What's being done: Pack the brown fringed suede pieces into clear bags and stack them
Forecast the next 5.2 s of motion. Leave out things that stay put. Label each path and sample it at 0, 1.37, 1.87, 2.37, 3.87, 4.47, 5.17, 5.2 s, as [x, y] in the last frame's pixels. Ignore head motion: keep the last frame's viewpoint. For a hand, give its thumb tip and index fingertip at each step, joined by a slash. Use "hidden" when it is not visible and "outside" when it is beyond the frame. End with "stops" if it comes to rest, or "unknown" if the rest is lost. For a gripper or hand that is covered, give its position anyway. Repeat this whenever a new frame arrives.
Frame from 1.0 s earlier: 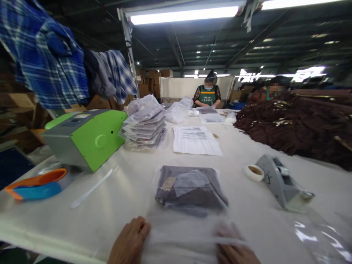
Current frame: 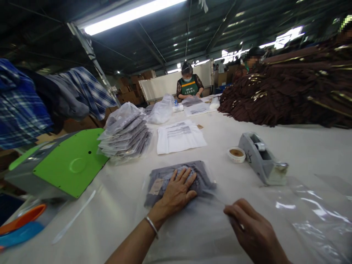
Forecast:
clear plastic bag with folded brown suede piece: [181, 197] [184, 207] [184, 207] [185, 209] [181, 213] [185, 213] [185, 210] [185, 210]
left hand: [196, 195]/[196, 176] [192, 252]/[186, 244] [181, 248]/[181, 241] [184, 259]/[180, 257] [176, 245]/[187, 228] [177, 252]/[188, 232] [176, 251]/[188, 231] unknown

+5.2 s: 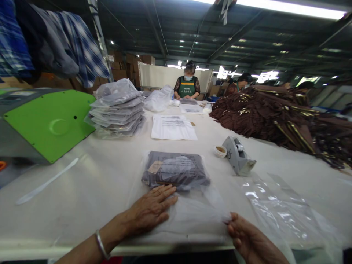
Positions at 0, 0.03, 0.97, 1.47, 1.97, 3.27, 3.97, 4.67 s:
clear plastic bag with folded brown suede piece: [176, 183] [176, 183] [175, 185] [174, 182] [177, 182] [176, 173] [170, 172] [172, 172]
right hand: [229, 220]/[232, 218] [229, 221]/[231, 218] [229, 232]/[228, 240] [222, 213]/[207, 204] [218, 197]/[210, 200] [202, 171]/[203, 178] [251, 151]/[250, 159] [251, 170]/[255, 179]

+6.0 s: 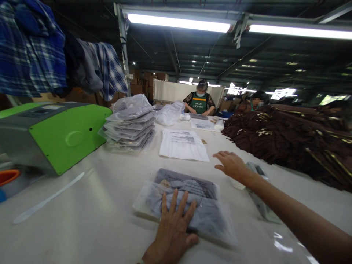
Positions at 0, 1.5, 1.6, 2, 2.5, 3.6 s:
clear plastic bag with folded brown suede piece: [186, 205] [190, 200] [187, 201] [186, 205] [185, 201] [178, 191]
left hand: [195, 236]/[196, 202] [196, 229]/[191, 204] [197, 229]/[191, 204] [201, 230]/[190, 204] [203, 231]/[191, 203] [163, 191]/[158, 180]

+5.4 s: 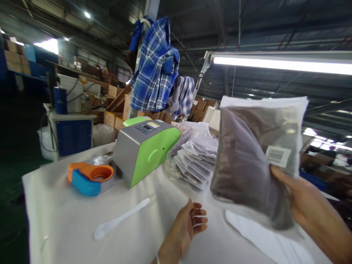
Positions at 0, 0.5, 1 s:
clear plastic bag with folded brown suede piece: [256, 158] [206, 142] [203, 140]
left hand: [190, 199]/[199, 207] [196, 202]/[203, 212] [197, 204]/[202, 213]
right hand: [271, 168]/[263, 165] [214, 143]/[212, 147] [214, 142]/[216, 146]

